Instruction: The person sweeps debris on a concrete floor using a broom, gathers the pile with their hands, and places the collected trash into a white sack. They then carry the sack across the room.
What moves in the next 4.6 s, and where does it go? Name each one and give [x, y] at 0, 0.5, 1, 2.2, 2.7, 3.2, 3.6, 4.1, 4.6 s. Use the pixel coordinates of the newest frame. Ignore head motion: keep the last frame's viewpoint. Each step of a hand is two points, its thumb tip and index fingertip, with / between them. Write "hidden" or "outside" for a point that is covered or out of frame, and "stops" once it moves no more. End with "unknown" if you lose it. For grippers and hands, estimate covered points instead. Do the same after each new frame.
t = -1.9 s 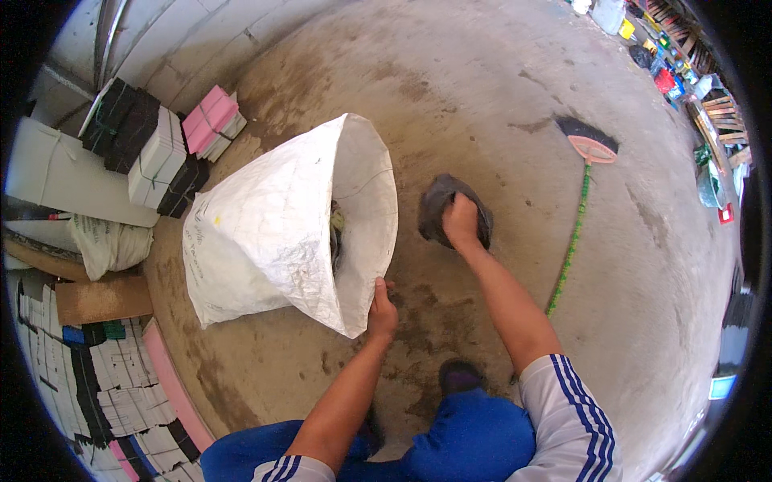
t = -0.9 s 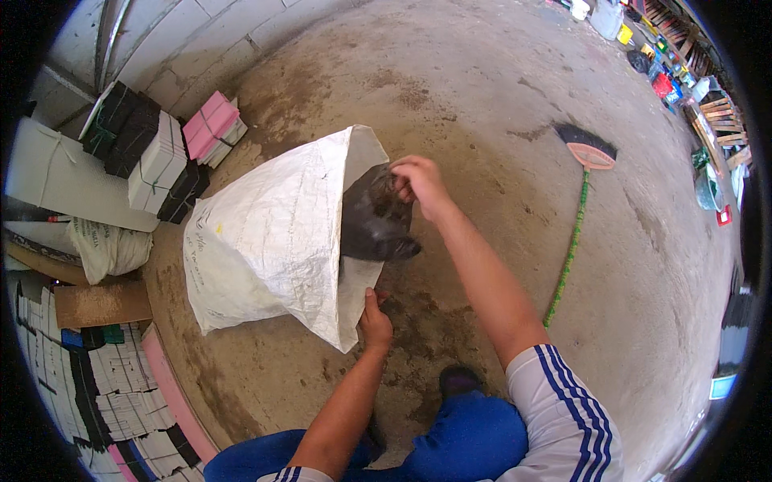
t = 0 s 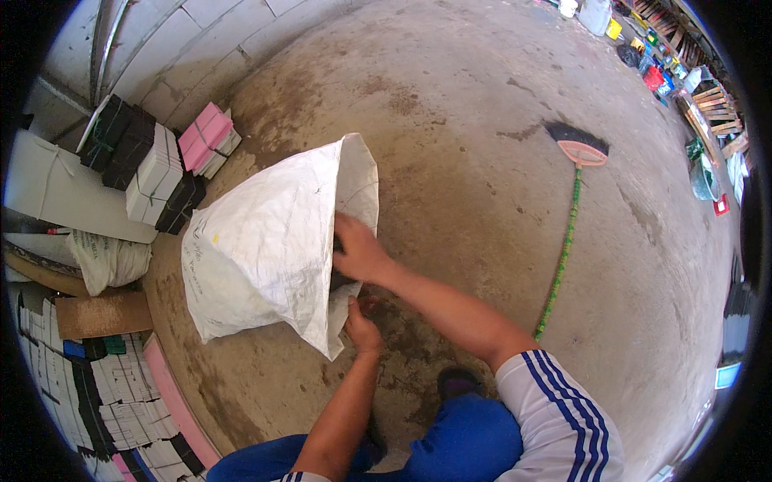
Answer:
white woven sack: [280, 245] [283, 242] [289, 242] [85, 265] [94, 274] [65, 245] [62, 225] [88, 197] [78, 189]
black plastic bag: [340, 268] [148, 247] stops
white foam sheets: [93, 123] [93, 123] [93, 123] [93, 123] [93, 123] [93, 123] [93, 123] [128, 133] [153, 147]
left hand: [351, 299]/[368, 299] [338, 299]/[362, 294] [357, 295]/[377, 291] [108, 380]/[129, 386] [63, 279]/[52, 274] [60, 274]/[64, 290] [58, 275]/[64, 289] [65, 256]/[69, 267] [61, 226]/[63, 238]
right hand: [338, 233]/[333, 218] [390, 188]/[393, 182] [391, 179]/[396, 179] [95, 263]/[111, 274] [97, 277]/[103, 278] [66, 214]/[68, 213] [72, 164]/[75, 164] [108, 124]/[127, 106] [107, 134]/[127, 118]

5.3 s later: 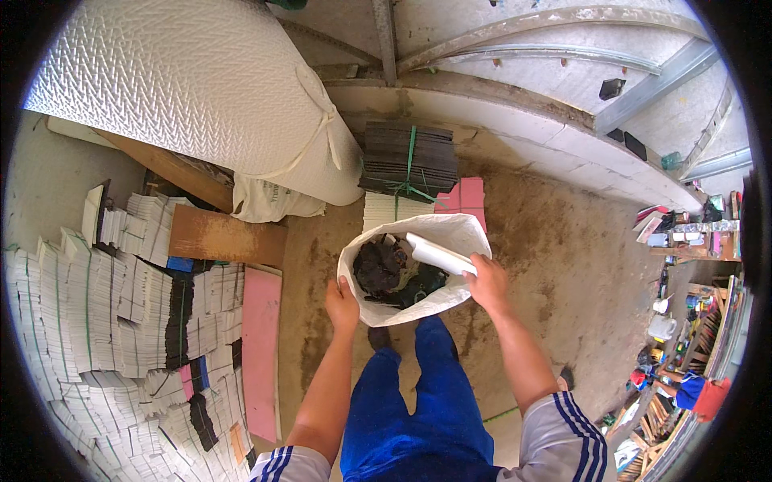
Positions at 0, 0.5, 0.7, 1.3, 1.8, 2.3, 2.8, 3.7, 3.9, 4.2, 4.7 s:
white woven sack: [410, 268] [410, 265] [409, 268] [457, 350] [489, 453] outside outside [527, 448] [527, 434] [526, 434] [518, 439]
white foam sheets: [440, 255] [415, 244] [415, 244] [415, 244] [415, 244] hidden hidden hidden hidden hidden hidden
broom with green handle: [564, 380] [564, 380] [564, 380] [564, 380] [564, 380] [564, 380] [564, 380] [564, 380] [564, 380] [520, 396] [519, 436]
left hand: [343, 276]/[342, 286] [341, 289]/[329, 288] [393, 315]/[384, 293] [407, 382]/[408, 379] [448, 448]/[449, 445] [452, 479]/[455, 475] outside [519, 456]/[518, 454] [521, 447]/[520, 441] [509, 453]/[506, 453] [486, 451]/[484, 444]
right hand: [464, 273]/[471, 261] [441, 312]/[441, 307] [441, 329]/[441, 328] [439, 402]/[441, 398] [453, 468]/[461, 469] [438, 474]/[440, 478] [461, 478]/[457, 477] [466, 429]/[465, 428] [469, 417]/[468, 418] [465, 413]/[468, 415] [478, 447]/[472, 445]

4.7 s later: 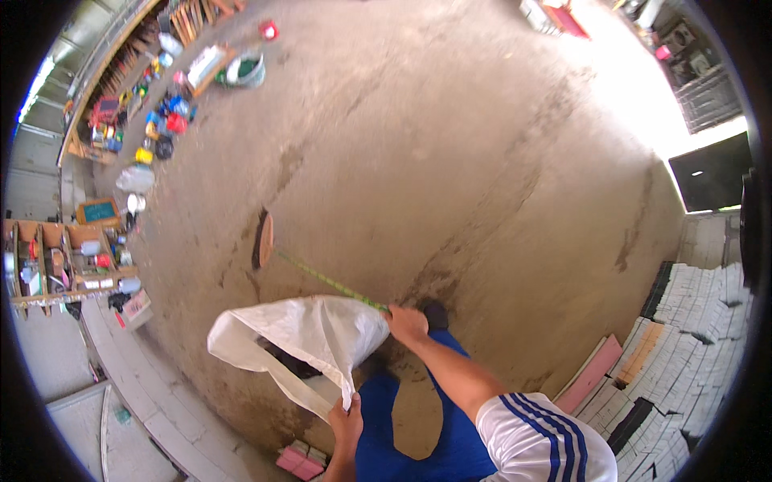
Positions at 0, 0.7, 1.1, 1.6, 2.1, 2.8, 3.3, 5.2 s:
white woven sack: [308, 343] [372, 384] [518, 366] [620, 344] [633, 295] [663, 241] [697, 227] [693, 300]
broom with green handle: [320, 276] [458, 371] [577, 384] [636, 366] [658, 323] [683, 279] [706, 268] [686, 340]
left hand: [356, 394]/[355, 399] [403, 403]/[388, 393] [518, 381]/[494, 372] [627, 349]/[602, 344] [644, 307]/[622, 306] [671, 254]/[654, 253] [701, 244]/[689, 237] [691, 291]/[691, 289]
right hand: [385, 315]/[395, 312] [488, 425]/[495, 422] [545, 442]/[543, 442] [585, 435]/[578, 439] [617, 401]/[611, 407] [657, 352]/[651, 356] [687, 326]/[684, 330] [679, 337]/[678, 339]

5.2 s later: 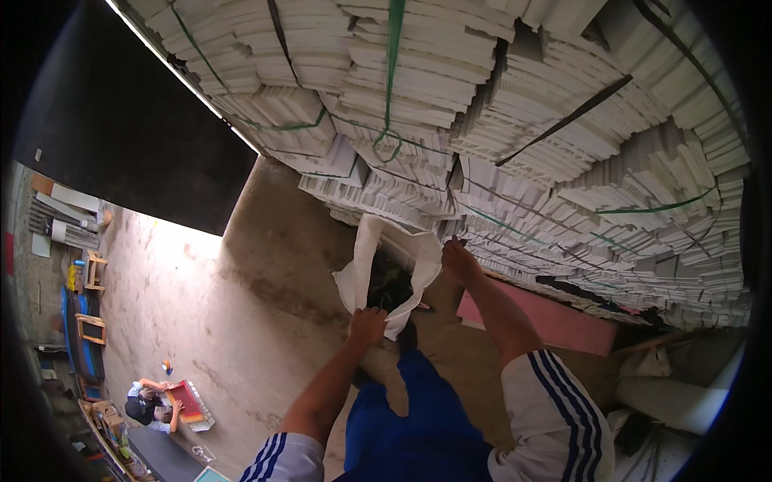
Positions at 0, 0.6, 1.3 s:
broom with green handle: [454, 241] [431, 281] [442, 274]
left hand: [384, 323]/[381, 318] [387, 314]/[386, 307] [406, 350]/[406, 333]
right hand: [451, 261]/[453, 256] [446, 242]/[449, 241] [439, 318]/[444, 294]

